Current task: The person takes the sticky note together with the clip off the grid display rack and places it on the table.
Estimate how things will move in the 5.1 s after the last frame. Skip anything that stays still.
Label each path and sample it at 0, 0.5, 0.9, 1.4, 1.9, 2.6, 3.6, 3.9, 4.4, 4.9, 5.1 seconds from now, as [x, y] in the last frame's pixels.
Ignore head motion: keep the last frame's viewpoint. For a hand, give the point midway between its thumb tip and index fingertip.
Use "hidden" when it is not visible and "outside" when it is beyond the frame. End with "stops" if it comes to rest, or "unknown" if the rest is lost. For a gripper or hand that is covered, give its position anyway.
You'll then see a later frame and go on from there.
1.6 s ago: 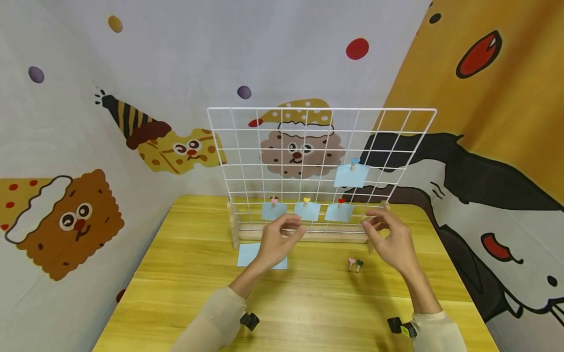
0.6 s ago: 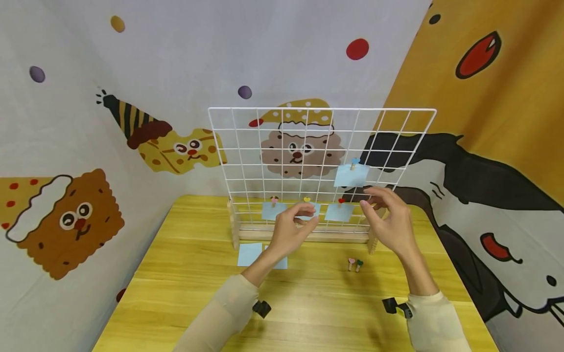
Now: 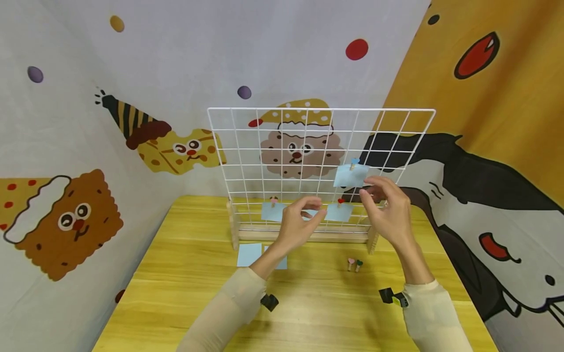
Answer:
light blue sticky note: [350, 176] [350, 176] [350, 176] [350, 176] [350, 176] [347, 177] [348, 177] [349, 180] [344, 190] [331, 196] [328, 199]
blue heart clip: [353, 163] [353, 163] [353, 163] [353, 163] [353, 163] [355, 163] [356, 162] [357, 163] [358, 168] [364, 177] [364, 181]
left hand: [326, 207] [331, 199] [332, 195] [336, 192] [339, 187] [339, 185] [339, 186] [338, 189] [332, 199] [320, 206] [317, 209]
right hand: [366, 187] [363, 177] [363, 169] [358, 164] [357, 163] [358, 161] [360, 161] [363, 159] [368, 164] [371, 177] [372, 183]

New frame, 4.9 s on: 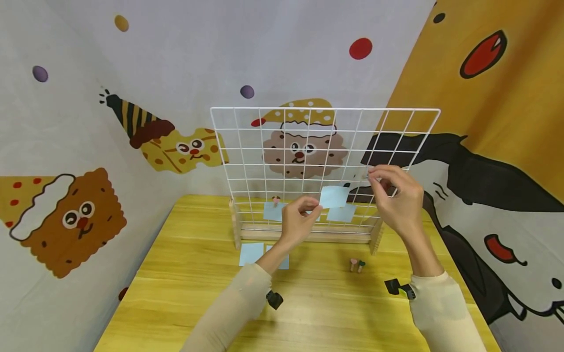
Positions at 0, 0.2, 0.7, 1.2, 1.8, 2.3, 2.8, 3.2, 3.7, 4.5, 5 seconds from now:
light blue sticky note: [334, 197] [331, 199] [325, 209] [320, 222] [311, 239] [306, 248] [303, 255] stops
blue heart clip: [367, 177] [367, 182] [369, 195] [368, 214] [369, 237] [372, 249] [368, 259] [367, 263] [367, 265] stops
left hand: [323, 206] [319, 209] [313, 219] [309, 232] [302, 249] [298, 260] [296, 266] stops
right hand: [374, 178] [375, 183] [376, 198] [375, 216] [376, 236] [377, 249] [374, 260] [372, 264] stops

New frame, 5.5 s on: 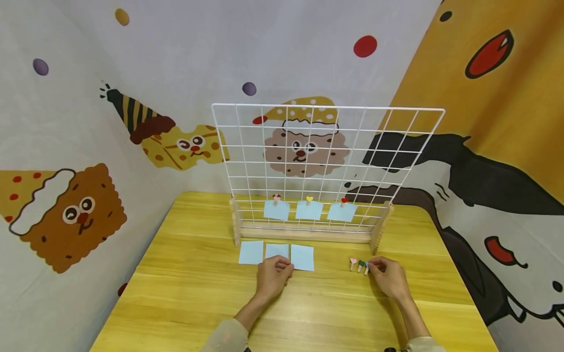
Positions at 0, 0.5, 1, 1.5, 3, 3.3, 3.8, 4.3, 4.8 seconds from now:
left hand: [295, 267] [294, 267] [294, 267] [293, 267] [276, 250] [273, 244] [267, 235] [265, 225] [266, 221]
right hand: [371, 266] [371, 266] [372, 266] [372, 265] [353, 244] [340, 240] [320, 233] [300, 226] [290, 215]

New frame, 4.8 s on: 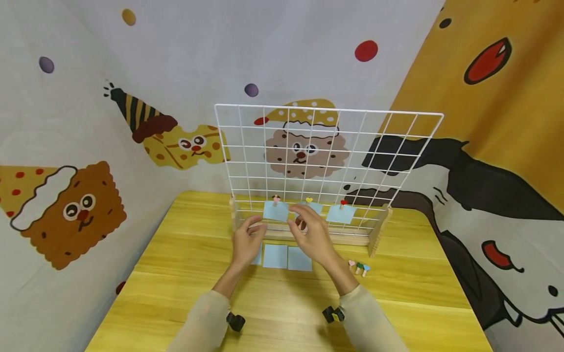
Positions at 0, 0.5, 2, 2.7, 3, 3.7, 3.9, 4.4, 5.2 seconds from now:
light blue sticky note: [276, 211] [276, 211] [272, 211] [271, 211] [271, 211] [271, 211] [271, 213] [273, 218] [269, 227]
pink heart clip: [276, 200] [276, 200] [275, 200] [275, 199] [274, 199] [275, 199] [275, 199] [280, 202] [294, 219]
left hand: [265, 222] [265, 220] [267, 218] [267, 218] [267, 218] [266, 219] [265, 221] [264, 227] [259, 237]
right hand: [290, 216] [279, 208] [275, 205] [276, 202] [276, 201] [277, 201] [278, 201] [282, 204] [295, 222]

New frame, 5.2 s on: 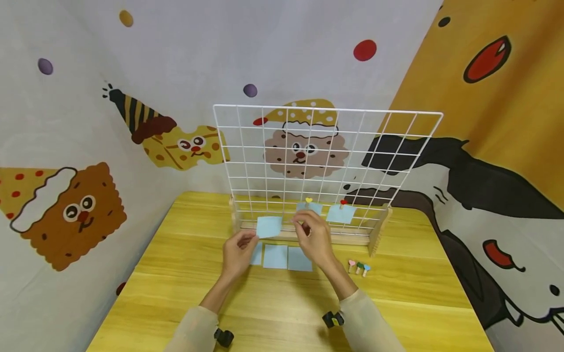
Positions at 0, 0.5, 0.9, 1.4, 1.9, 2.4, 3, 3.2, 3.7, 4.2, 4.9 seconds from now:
light blue sticky note: [269, 227] [265, 234] [259, 243] [253, 258] [248, 279] [247, 282] [246, 282] [245, 282] [245, 282] [244, 283] [250, 284]
pink heart clip: [293, 219] [300, 230] [311, 240] [324, 253] [337, 262] [345, 268] [348, 274] [348, 278] stops
left hand: [259, 238] [254, 244] [248, 254] [240, 270] [234, 288] [234, 291] stops
right hand: [295, 222] [303, 231] [314, 241] [328, 252] [341, 260] [348, 265] [352, 272] [353, 276] stops

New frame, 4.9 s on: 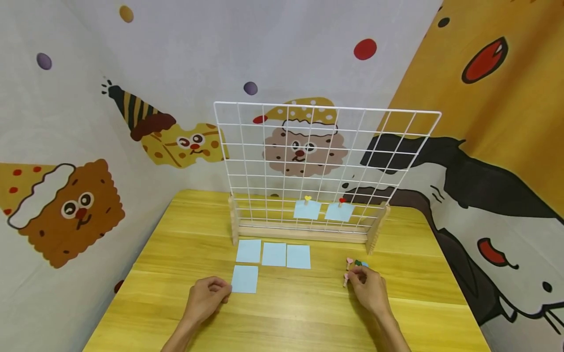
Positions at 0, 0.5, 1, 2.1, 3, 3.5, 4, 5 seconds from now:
left hand: [231, 290] [236, 268] [257, 250] [292, 224] [298, 218] stops
right hand: [352, 275] [350, 258] [342, 239] [315, 209] [308, 201] stops

